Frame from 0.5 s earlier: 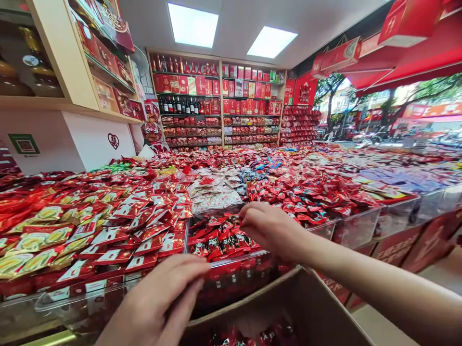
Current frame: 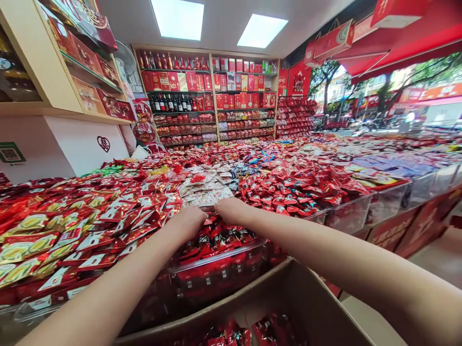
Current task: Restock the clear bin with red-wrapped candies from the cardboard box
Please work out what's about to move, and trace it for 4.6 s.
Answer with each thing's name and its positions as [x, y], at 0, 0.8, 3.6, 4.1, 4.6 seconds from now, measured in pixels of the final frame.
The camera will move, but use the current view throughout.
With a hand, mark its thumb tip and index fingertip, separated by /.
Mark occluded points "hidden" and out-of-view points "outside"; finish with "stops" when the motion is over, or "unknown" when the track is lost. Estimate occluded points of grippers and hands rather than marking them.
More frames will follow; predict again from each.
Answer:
right hand: [221, 215]/[219, 214] [211, 210]/[212, 213] unknown

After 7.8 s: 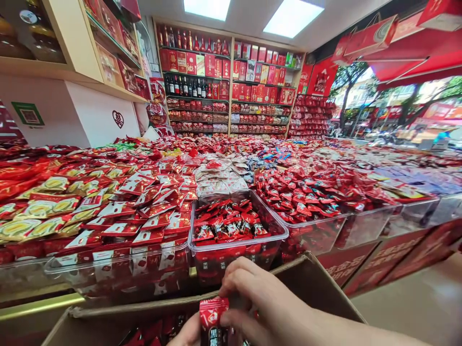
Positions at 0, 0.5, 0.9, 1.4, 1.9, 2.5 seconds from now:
handful of red-and-black wrapped candies: [214, 321] [231, 276] [225, 229] [221, 205] [231, 216] [231, 217]
right hand: [222, 327]/[221, 309] [247, 255]/[239, 250] [231, 196]/[227, 195] [225, 212]/[228, 204] [247, 228]/[244, 221] [247, 227]/[241, 223]

